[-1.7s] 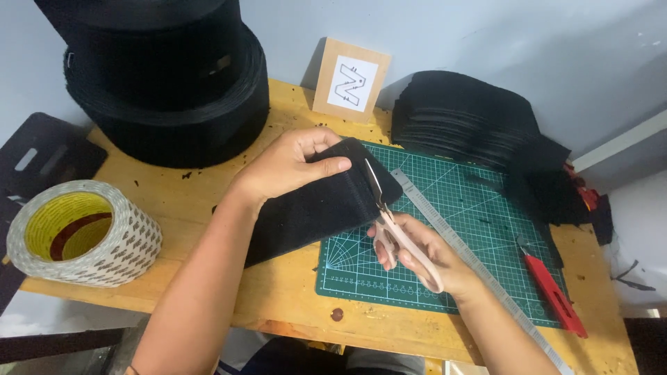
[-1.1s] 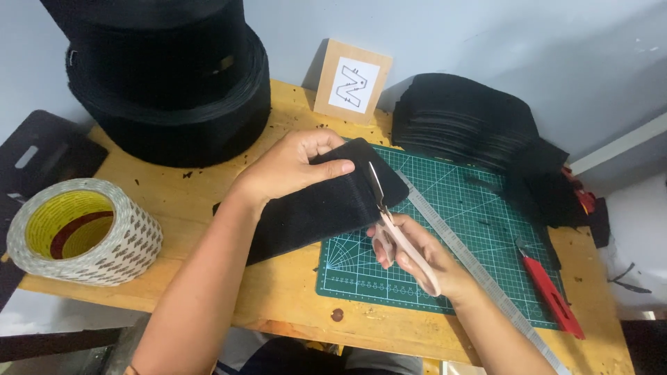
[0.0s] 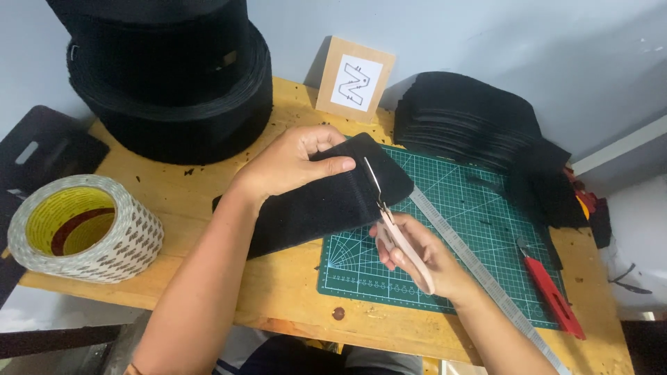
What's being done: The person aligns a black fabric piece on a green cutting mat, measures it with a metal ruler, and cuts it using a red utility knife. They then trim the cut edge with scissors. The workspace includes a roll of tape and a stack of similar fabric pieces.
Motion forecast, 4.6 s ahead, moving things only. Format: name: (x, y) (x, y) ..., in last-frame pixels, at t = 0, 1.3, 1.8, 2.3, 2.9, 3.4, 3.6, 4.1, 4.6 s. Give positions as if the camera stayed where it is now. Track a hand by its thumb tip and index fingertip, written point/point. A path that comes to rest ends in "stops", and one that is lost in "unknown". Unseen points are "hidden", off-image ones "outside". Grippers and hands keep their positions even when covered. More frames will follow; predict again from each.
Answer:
long black fabric piece: (310, 205) (310, 209) (311, 212) (311, 213) (312, 214) (312, 215) stops
left hand: (353, 163)/(354, 158) (355, 168)/(361, 158) (361, 176)/(367, 152) (358, 177)/(359, 148) (359, 178)/(367, 145) (359, 176)/(369, 137) (360, 183)/(372, 142) stops

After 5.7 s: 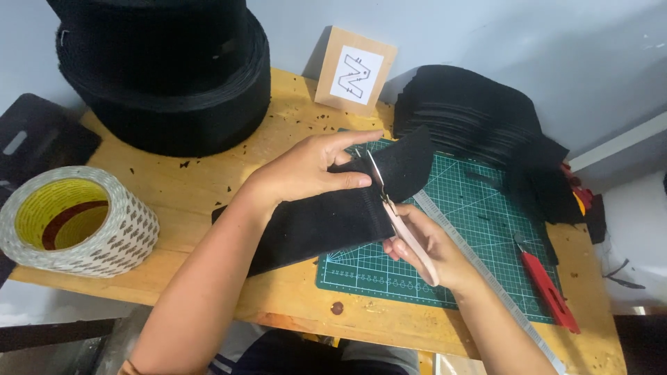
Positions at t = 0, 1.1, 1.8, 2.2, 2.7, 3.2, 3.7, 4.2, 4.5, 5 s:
left hand: (365, 179)/(380, 130) (367, 178)/(353, 185) (368, 180)/(354, 187) (370, 185)/(356, 191) (370, 187)/(358, 195) (370, 184)/(358, 190) (376, 184)/(362, 193) (374, 187)/(363, 198) stops

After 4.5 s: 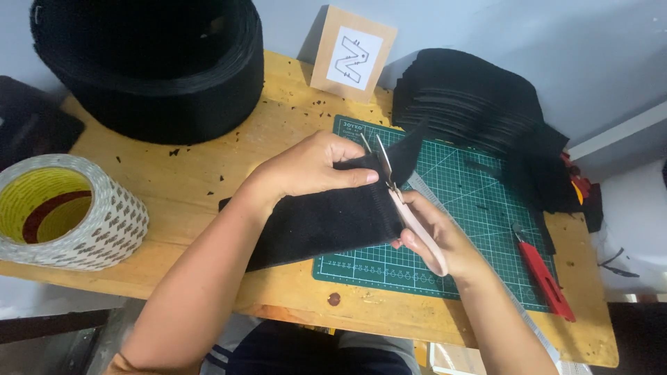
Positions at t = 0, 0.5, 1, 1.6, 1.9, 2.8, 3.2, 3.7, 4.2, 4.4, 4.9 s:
pink-handled scissors: (393, 189) (395, 189) (397, 188) (397, 190) (397, 190) (400, 188) (407, 191) stops
long black fabric piece: (316, 215) (317, 215) (319, 216) (320, 218) (320, 219) (324, 219) (324, 213) (333, 203) (335, 204) (331, 200) (332, 208)
small black fabric piece: (404, 154) (412, 156) (412, 155) (414, 158) (411, 158) (389, 149) (352, 130) (369, 126) (419, 176) hidden hidden
left hand: (379, 173)/(366, 186) (375, 176)/(365, 186) (378, 177)/(369, 188) (377, 180)/(370, 189) (380, 182)/(372, 192) (385, 180)/(374, 191) (380, 169)/(372, 182) (387, 167)/(356, 168) (392, 164)/(370, 169) (380, 159)/(361, 164) (388, 174)/(371, 175)
right hand: (401, 232)/(385, 213) (401, 232)/(386, 214) (401, 230)/(387, 205) (401, 233)/(389, 204) (401, 234)/(387, 203) (406, 230)/(386, 208) (422, 237)/(394, 215) (429, 240)/(401, 206) (419, 237)/(399, 209) (414, 237)/(399, 207) (411, 233)/(410, 200)

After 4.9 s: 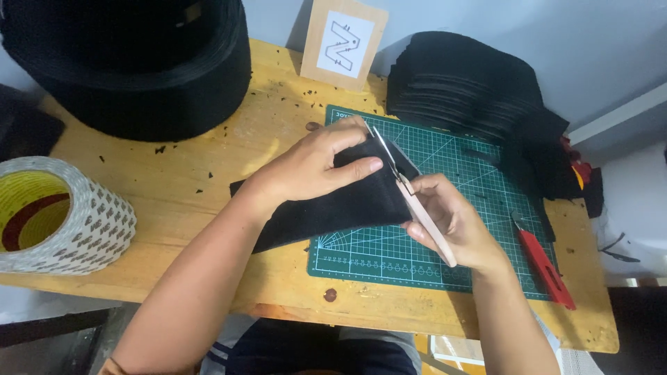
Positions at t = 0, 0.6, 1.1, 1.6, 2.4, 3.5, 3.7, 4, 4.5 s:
pink-handled scissors: (402, 183) (404, 182) (403, 181) (399, 179) (399, 177) (438, 178) stops
long black fabric piece: (323, 202) (326, 209) (327, 210) (326, 214) (321, 217) (339, 185) (347, 188) (354, 205) (359, 198)
small black fabric piece: hidden hidden hidden hidden hidden hidden hidden (411, 162) (550, 115)
left hand: (380, 165)/(363, 166) (378, 172)/(353, 172) (384, 175)/(356, 178) (385, 182)/(358, 180) (385, 196)/(361, 192) (352, 109)/(350, 124) (350, 114)/(348, 126) (370, 139)/(365, 145) (359, 129)/(355, 132)
right hand: (406, 225)/(404, 192) (412, 229)/(401, 200) (412, 228)/(399, 195) (412, 226)/(392, 197) (414, 224)/(394, 200) (447, 216)/(449, 179) (439, 213)/(447, 173) (438, 175)/(430, 154) (578, 156)/(569, 152)

